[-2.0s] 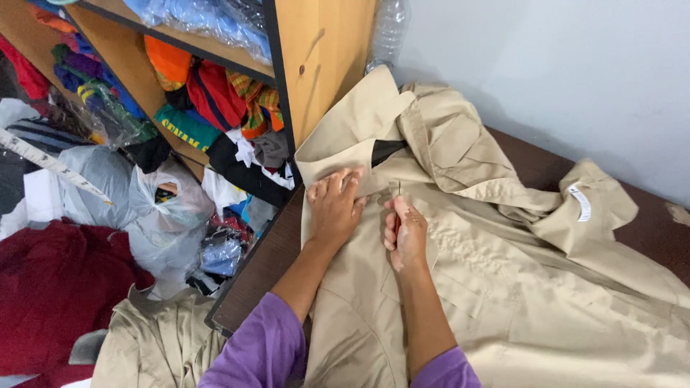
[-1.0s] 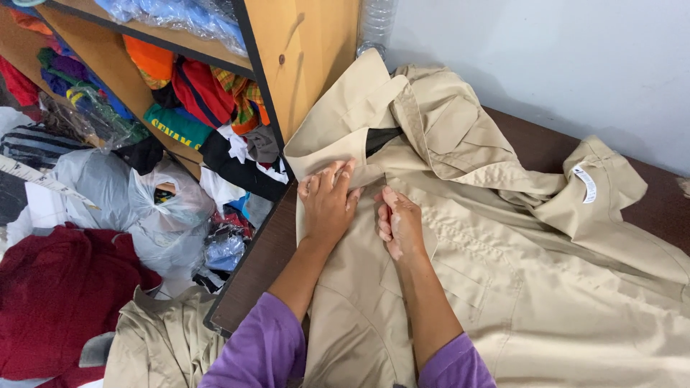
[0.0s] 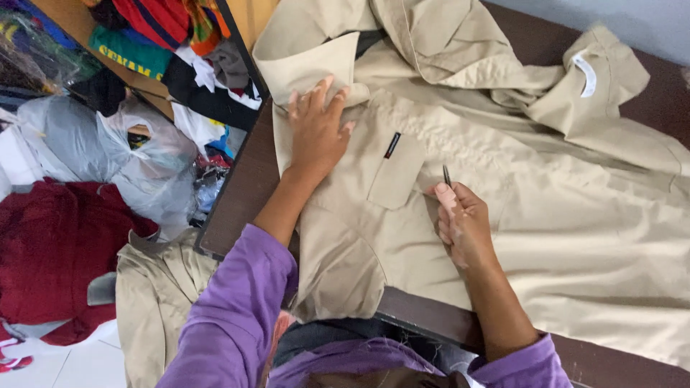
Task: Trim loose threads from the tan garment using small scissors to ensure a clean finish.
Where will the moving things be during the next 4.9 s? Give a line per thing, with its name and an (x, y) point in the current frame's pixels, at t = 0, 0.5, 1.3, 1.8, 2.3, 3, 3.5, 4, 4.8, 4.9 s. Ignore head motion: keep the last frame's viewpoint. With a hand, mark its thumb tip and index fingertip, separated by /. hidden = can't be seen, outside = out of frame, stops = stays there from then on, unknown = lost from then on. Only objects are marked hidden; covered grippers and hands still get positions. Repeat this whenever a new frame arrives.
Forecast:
small red-handled thread snips: (448, 186) (481, 191) (449, 182) (422, 163) (444, 166) (453, 156) (482, 162) (460, 159) (403, 185) (402, 183)
left hand: (351, 124)/(345, 91) (369, 173)/(372, 177) (361, 200)/(356, 197) (368, 174)/(366, 170) (387, 169)/(379, 175) (199, 142)/(194, 141) (423, 191)/(412, 152) (363, 151)/(364, 145) (369, 155)/(375, 162) (368, 153)/(375, 159)
right hand: (440, 184)/(429, 191) (474, 184)/(452, 193) (443, 180)/(425, 191) (417, 165)/(414, 153) (448, 162)/(436, 151) (460, 160)/(443, 150) (481, 158)/(456, 156) (452, 160)/(436, 159) (391, 186)/(390, 177) (391, 186)/(390, 180)

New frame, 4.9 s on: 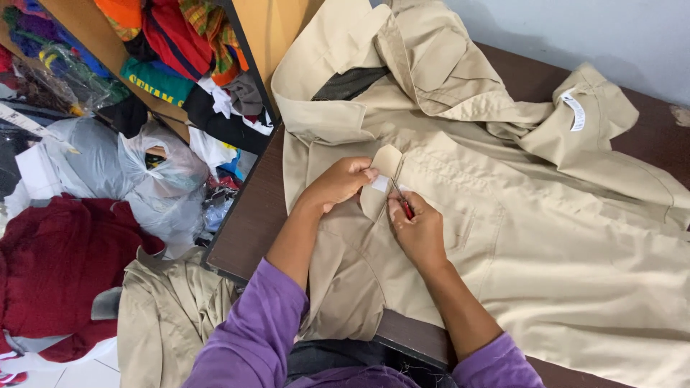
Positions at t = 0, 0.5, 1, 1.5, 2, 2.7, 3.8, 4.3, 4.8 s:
small red-handled thread snips: (402, 202) (399, 199) (410, 194) (400, 196) (407, 186) (403, 201) (406, 244) (407, 186) (416, 235)
right hand: (391, 203)/(391, 198) (389, 203)/(388, 208) (390, 200)/(391, 197) (391, 202)/(388, 204) (388, 201)/(391, 201) (399, 211)/(405, 201) (382, 252)/(388, 258) (399, 183)/(406, 182) (390, 229)/(389, 239)

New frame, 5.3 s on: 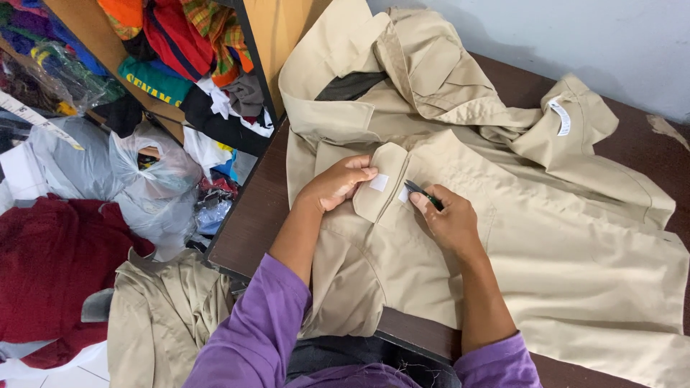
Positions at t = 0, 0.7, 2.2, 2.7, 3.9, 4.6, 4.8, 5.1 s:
tan button-up shirt: (472, 170) (472, 170) (472, 169) (471, 177) (497, 182) (498, 192) (477, 182) (481, 189)
small red-handled thread snips: (425, 195) (431, 192) (402, 207) (405, 219) outside outside (592, 369) (670, 359)
left hand: (377, 171)/(384, 164) (375, 171)/(384, 166) (375, 172)/(383, 165) (376, 168)/(379, 162) (418, 218)/(432, 198) (405, 216)/(420, 200) (435, 259)/(449, 233) (432, 269)/(448, 241)
right hand: (414, 195)/(418, 203) (401, 192)/(409, 171) (392, 209)/(392, 192) (392, 227)/(386, 216) outside outside (580, 377)/(587, 353) (679, 375)/(664, 359)

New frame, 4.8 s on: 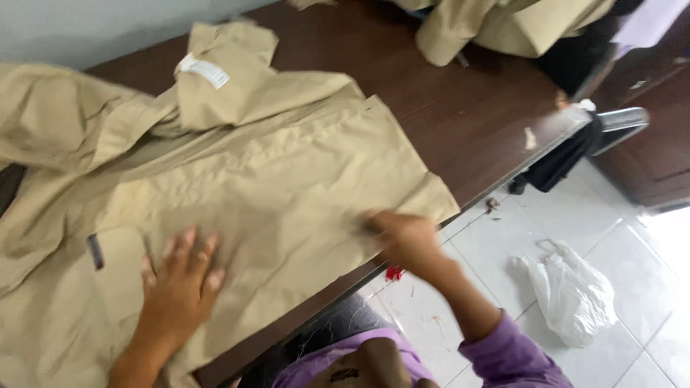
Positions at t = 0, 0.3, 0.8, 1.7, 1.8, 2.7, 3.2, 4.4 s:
tan button-up shirt: (183, 185) (181, 193) (182, 175) (184, 167) (186, 171) (193, 146) (195, 146) (186, 147)
small red-handled thread snips: (377, 226) (411, 168) (387, 112) (393, 98) (392, 100) (392, 94) (384, 107) (385, 102)
left hand: (218, 274)/(214, 240) (225, 282)/(222, 245) (191, 190)/(186, 171) (200, 174)/(185, 161) (218, 146)/(208, 133) (352, 104)/(357, 109) stops
right hand: (378, 238)/(365, 221) (419, 175)/(412, 170) (383, 118)/(379, 118) (378, 101)/(379, 100) (374, 102)/(377, 102) (372, 98)/(380, 92) (362, 111)/(367, 114) (364, 109)/(365, 111)

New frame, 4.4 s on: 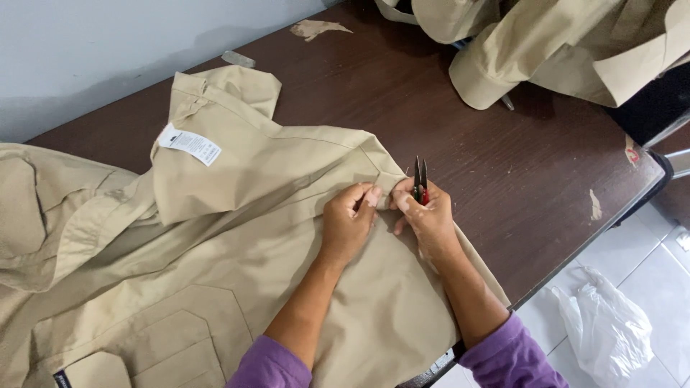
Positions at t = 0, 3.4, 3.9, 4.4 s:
tan button-up shirt: (162, 267) (129, 289) (132, 287) (172, 264)
left hand: (377, 189)/(379, 189) (123, 295)/(139, 278) (122, 285)/(122, 271) (66, 307)/(71, 285)

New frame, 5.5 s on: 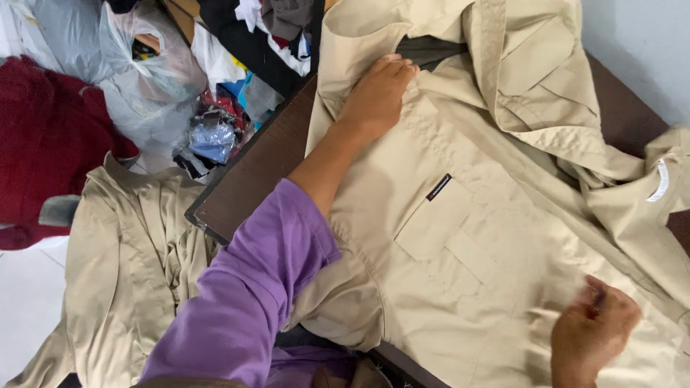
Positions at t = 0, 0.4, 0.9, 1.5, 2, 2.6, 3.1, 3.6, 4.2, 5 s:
tan button-up shirt: (517, 212) (513, 211) (514, 209) (515, 210) (425, 148) (419, 168) (432, 185) (505, 213) (518, 230) (528, 226)
small red-handled thread snips: (595, 302) (416, 220) (433, 237) (443, 264) hidden hidden (502, 265) (510, 258) (470, 286) (464, 270)
left hand: (389, 88)/(417, 69) (389, 89)/(416, 70) (390, 89)/(414, 67) (398, 90)/(418, 68) (470, 181)/(475, 180) (451, 226)/(452, 224) (451, 228)/(428, 232) (420, 200)/(419, 196) (410, 199)/(404, 188) (414, 201)/(409, 181)
right hand: (593, 289)/(591, 278) (405, 222)/(405, 210) (404, 236)/(408, 236) (414, 255)/(407, 250) unknown

